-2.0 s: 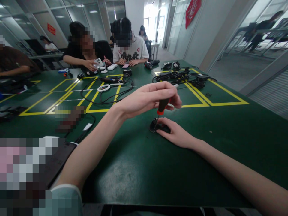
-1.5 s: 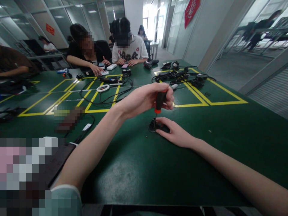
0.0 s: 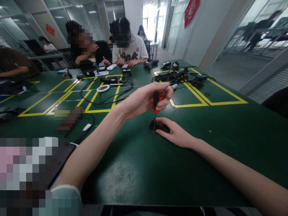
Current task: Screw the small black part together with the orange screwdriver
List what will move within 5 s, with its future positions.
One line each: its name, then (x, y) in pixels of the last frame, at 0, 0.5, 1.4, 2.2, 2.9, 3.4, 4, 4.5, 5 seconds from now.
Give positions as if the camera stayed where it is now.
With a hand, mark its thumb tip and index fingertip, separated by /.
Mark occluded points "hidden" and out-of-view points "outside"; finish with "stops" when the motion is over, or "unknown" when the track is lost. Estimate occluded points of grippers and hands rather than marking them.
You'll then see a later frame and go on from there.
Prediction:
orange and black screwdriver: (157, 104) (156, 104) (157, 103) (157, 106) (154, 107) (159, 104) (160, 103) (158, 103) (153, 97)
left hand: (172, 82)/(167, 100) (175, 87)/(165, 97) (168, 82)/(167, 100) (176, 94)/(165, 96) (177, 95)/(157, 97) (177, 87)/(167, 102) (176, 87)/(170, 105) (175, 87)/(174, 94) (180, 89)/(161, 94)

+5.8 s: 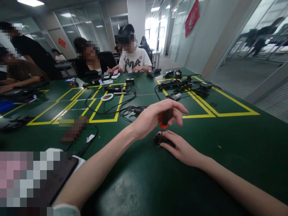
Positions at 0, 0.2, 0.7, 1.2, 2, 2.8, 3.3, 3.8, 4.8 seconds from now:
orange and black screwdriver: (165, 120) (166, 114) (162, 130) hidden hidden (167, 119) (170, 119) (170, 118) (170, 117)
left hand: (176, 99)/(184, 113) (184, 112)/(175, 109) (167, 124)/(171, 123) (168, 124)/(168, 124) (173, 126)/(174, 125) (172, 126)/(174, 127) (175, 125)/(181, 124) (176, 128)/(181, 127) (174, 126)/(185, 124)
right hand: (160, 143)/(155, 138) (160, 143)/(155, 139) (160, 144)/(154, 140) (159, 144)/(153, 138) (160, 144)/(155, 141) (160, 144)/(154, 138) (161, 143)/(158, 144) (161, 143)/(158, 143) (160, 143)/(157, 141)

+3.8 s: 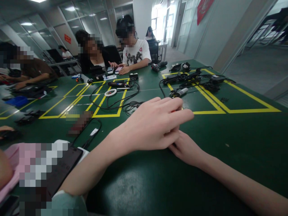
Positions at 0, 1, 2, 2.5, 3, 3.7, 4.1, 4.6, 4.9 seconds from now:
orange and black screwdriver: (172, 114) (172, 112) (165, 123) (166, 120) (166, 130) (167, 130) (168, 129) hidden hidden
left hand: (178, 124)/(184, 122) (176, 122)/(189, 120) (185, 128)/(168, 123) (175, 118)/(198, 111) (180, 126)/(186, 123) (182, 124)/(204, 110) (175, 121)/(209, 112) (183, 125)/(211, 110) (193, 129)/(187, 117)
right hand: (163, 139)/(160, 139) (162, 139)/(159, 137) (163, 139)/(159, 137) (163, 139)/(158, 133) (163, 138)/(159, 137) (163, 139)/(158, 137) (163, 139)/(157, 134) (162, 139)/(159, 137) (163, 138)/(160, 137)

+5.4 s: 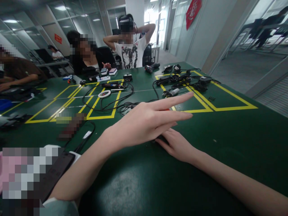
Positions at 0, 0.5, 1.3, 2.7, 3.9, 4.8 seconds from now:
left hand: (171, 122)/(190, 121) (173, 124)/(190, 121) (188, 133)/(166, 118) (165, 124)/(201, 123) (186, 128)/(181, 113) (187, 125)/(174, 108)

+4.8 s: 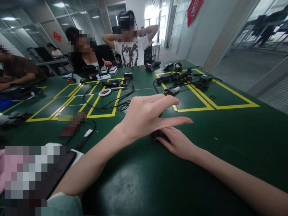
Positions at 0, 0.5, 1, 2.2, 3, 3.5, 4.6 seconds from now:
left hand: (190, 123)/(176, 106) (168, 116)/(198, 116) (168, 117)/(187, 110) (179, 122)/(176, 111) (181, 120)/(181, 108) (166, 115)/(202, 113) (173, 114)/(177, 106)

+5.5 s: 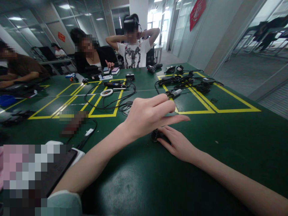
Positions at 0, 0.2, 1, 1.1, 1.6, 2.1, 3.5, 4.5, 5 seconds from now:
orange and black screwdriver: hidden hidden (163, 121) (162, 120) (163, 121) (162, 118) hidden hidden (165, 111)
left hand: (186, 118)/(167, 114) (193, 123)/(161, 118) (188, 123)/(172, 114) (188, 122)/(173, 113) (171, 116)/(202, 115) (179, 120)/(182, 105) (171, 117)/(178, 111) (180, 120)/(173, 107) (168, 117)/(187, 126)

